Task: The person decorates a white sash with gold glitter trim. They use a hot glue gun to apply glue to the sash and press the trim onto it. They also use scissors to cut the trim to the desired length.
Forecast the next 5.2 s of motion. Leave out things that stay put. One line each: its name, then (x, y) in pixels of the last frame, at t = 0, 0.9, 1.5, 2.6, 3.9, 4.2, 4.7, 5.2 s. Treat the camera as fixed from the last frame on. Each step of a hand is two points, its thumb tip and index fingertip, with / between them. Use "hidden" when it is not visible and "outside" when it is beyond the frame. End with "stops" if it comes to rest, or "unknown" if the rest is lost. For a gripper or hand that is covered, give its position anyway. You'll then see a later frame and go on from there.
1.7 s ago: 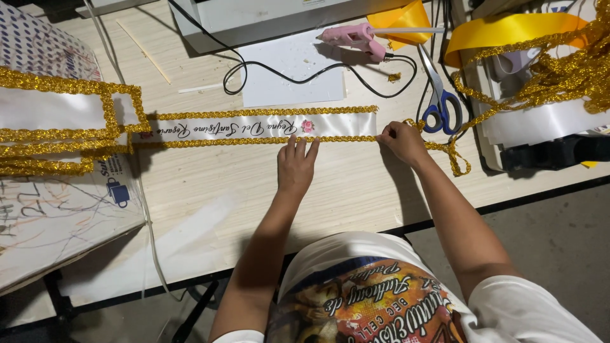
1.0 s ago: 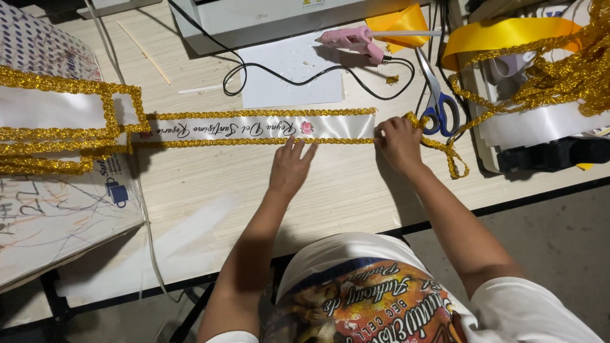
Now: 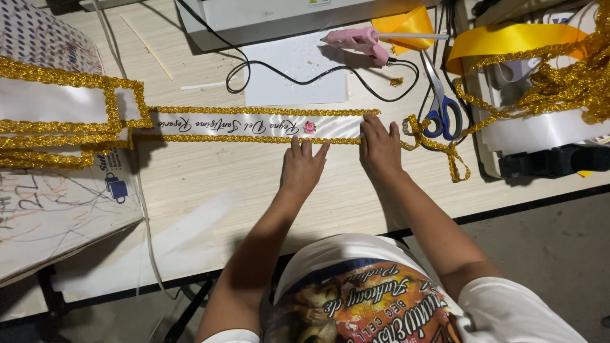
right hand: (363, 136)/(364, 123) (372, 131)/(381, 121) (343, 160)/(341, 149) (373, 155)/(373, 139) (381, 152)/(382, 138) (382, 154)/(388, 137) (368, 161)/(368, 143) (381, 146)/(377, 136)

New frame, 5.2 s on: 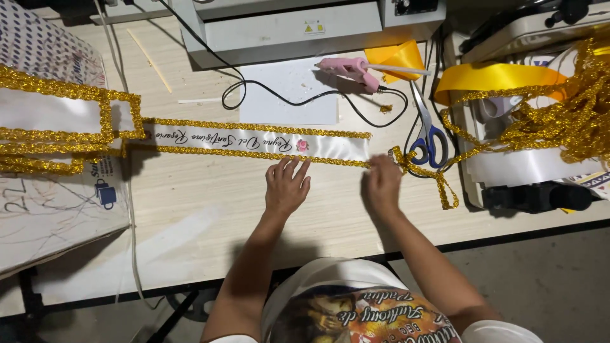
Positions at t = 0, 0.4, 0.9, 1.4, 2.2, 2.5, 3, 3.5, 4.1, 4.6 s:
left hand: (307, 177)/(308, 159) (307, 176)/(308, 159) (308, 177)/(307, 159) (298, 146)/(294, 123) (300, 148)/(295, 124) (293, 152)/(293, 131) stops
right hand: (366, 169)/(364, 158) (313, 158)/(310, 146) (323, 151)/(325, 141) (315, 152)/(322, 130) (359, 146)/(369, 128) (290, 161)/(290, 150) (330, 154)/(327, 152) (356, 140)/(368, 122) (356, 142)/(348, 149) (355, 167)/(358, 161)

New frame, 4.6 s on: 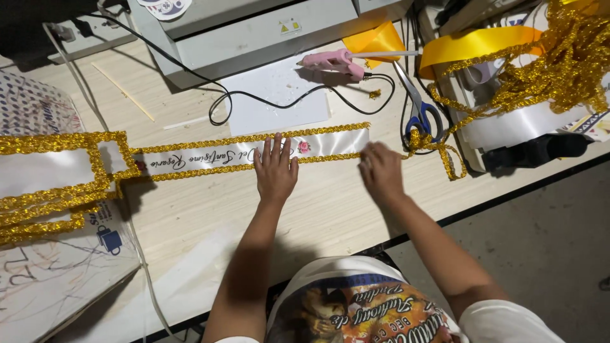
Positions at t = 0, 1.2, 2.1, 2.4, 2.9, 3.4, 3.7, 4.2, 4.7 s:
white lettered sash with gold edging: (254, 154) (252, 154) (253, 155) (253, 155) (260, 155) (283, 168) (294, 175) (294, 188) (279, 206)
left hand: (295, 158)/(287, 139) (293, 159)/(287, 139) (294, 159)/(288, 140) (296, 160)/(289, 140) (317, 170)/(311, 150) (314, 154)/(313, 149) (314, 165)/(314, 160) (313, 178)/(311, 174) (362, 168)/(361, 152)
right hand: (358, 162)/(360, 156) (363, 150)/(363, 148) (327, 161)/(329, 161) (334, 176)/(330, 157) (367, 146)/(366, 140) (386, 170)/(384, 149) (395, 163)/(396, 151) (399, 149)/(397, 146) (386, 155)/(379, 149)

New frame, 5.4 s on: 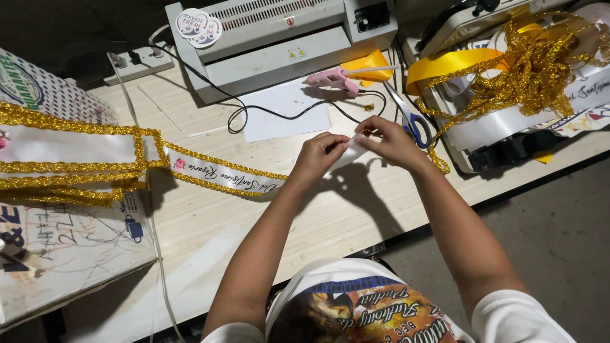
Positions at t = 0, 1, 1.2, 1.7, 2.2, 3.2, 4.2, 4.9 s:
white lettered sash with gold edging: (276, 187) (274, 188) (273, 185) (276, 185) (278, 168) (280, 166) (271, 171) (269, 171)
blue-handled scissors: (411, 115) (411, 115) (411, 115) (411, 115) (411, 115) (411, 115) (418, 128) (361, 165)
long gold glitter trim strand: (434, 151) (392, 155) (399, 148) stops
left hand: (346, 147)/(348, 140) (338, 146)/(341, 141) (345, 146)/(344, 146) (348, 145)/(346, 140) (361, 166)/(366, 169) (351, 144)/(351, 148) (341, 128)/(344, 130) (339, 120)/(343, 109)
right hand: (359, 138)/(359, 131) (398, 105)/(404, 112) (370, 122)/(367, 114) (361, 134)/(358, 132) (361, 147)/(354, 144) (362, 152)/(362, 147) (410, 142)/(417, 128) (384, 207)/(346, 164)

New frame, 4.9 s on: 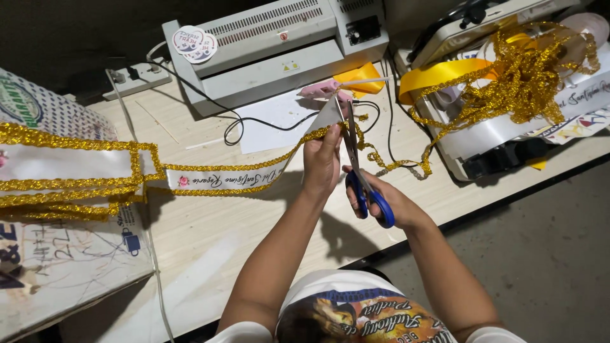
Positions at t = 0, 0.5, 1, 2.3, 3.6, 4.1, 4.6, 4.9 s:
white lettered sash with gold edging: (267, 176) (264, 177) (264, 176) (269, 180) (267, 179) (268, 180) (271, 166) (279, 164)
blue-handled scissors: (356, 170) (351, 166) (351, 166) (355, 162) (409, 154) stops
left hand: (335, 126)/(339, 115) (335, 129)/(344, 123) (336, 130)/(344, 125) (345, 137)/(350, 136) (346, 145)/(345, 142) (363, 154)/(364, 159) (321, 148)/(329, 150) (330, 148)/(335, 154)
right hand: (378, 211)/(343, 169) (373, 206)/(340, 165) (372, 206)/(341, 168) (370, 198)/(341, 161) (412, 173)/(419, 152) (368, 149)/(367, 153) (388, 144)/(387, 150) (365, 166)/(362, 166)

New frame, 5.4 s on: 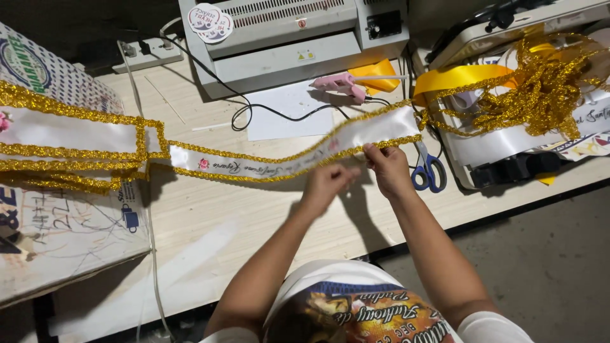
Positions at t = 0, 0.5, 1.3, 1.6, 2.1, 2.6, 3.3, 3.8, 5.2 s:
white lettered sash with gold edging: (295, 166) (282, 192) (267, 182) (266, 185) (266, 188) (269, 190) (271, 192) (273, 194) (273, 199)
pink hot glue gun: (340, 84) (340, 84) (340, 84) (340, 84) (340, 84) (340, 84) (329, 85) (337, 82) (335, 128)
left hand: (353, 171)/(351, 176) (334, 153)/(332, 146) (308, 142)/(307, 136) (302, 142)/(302, 139) (301, 143)/(302, 143) (306, 142)/(306, 143) (310, 143)/(306, 145) (311, 145)/(309, 146) (313, 149)/(309, 149)
right hand: (368, 145)/(367, 156) (354, 142)/(352, 147) (316, 139)/(313, 137) (309, 136)/(305, 139) (306, 137)/(304, 140) (310, 140)/(309, 143) (334, 93)/(340, 80) (342, 95)/(345, 86) (341, 135)/(342, 132)

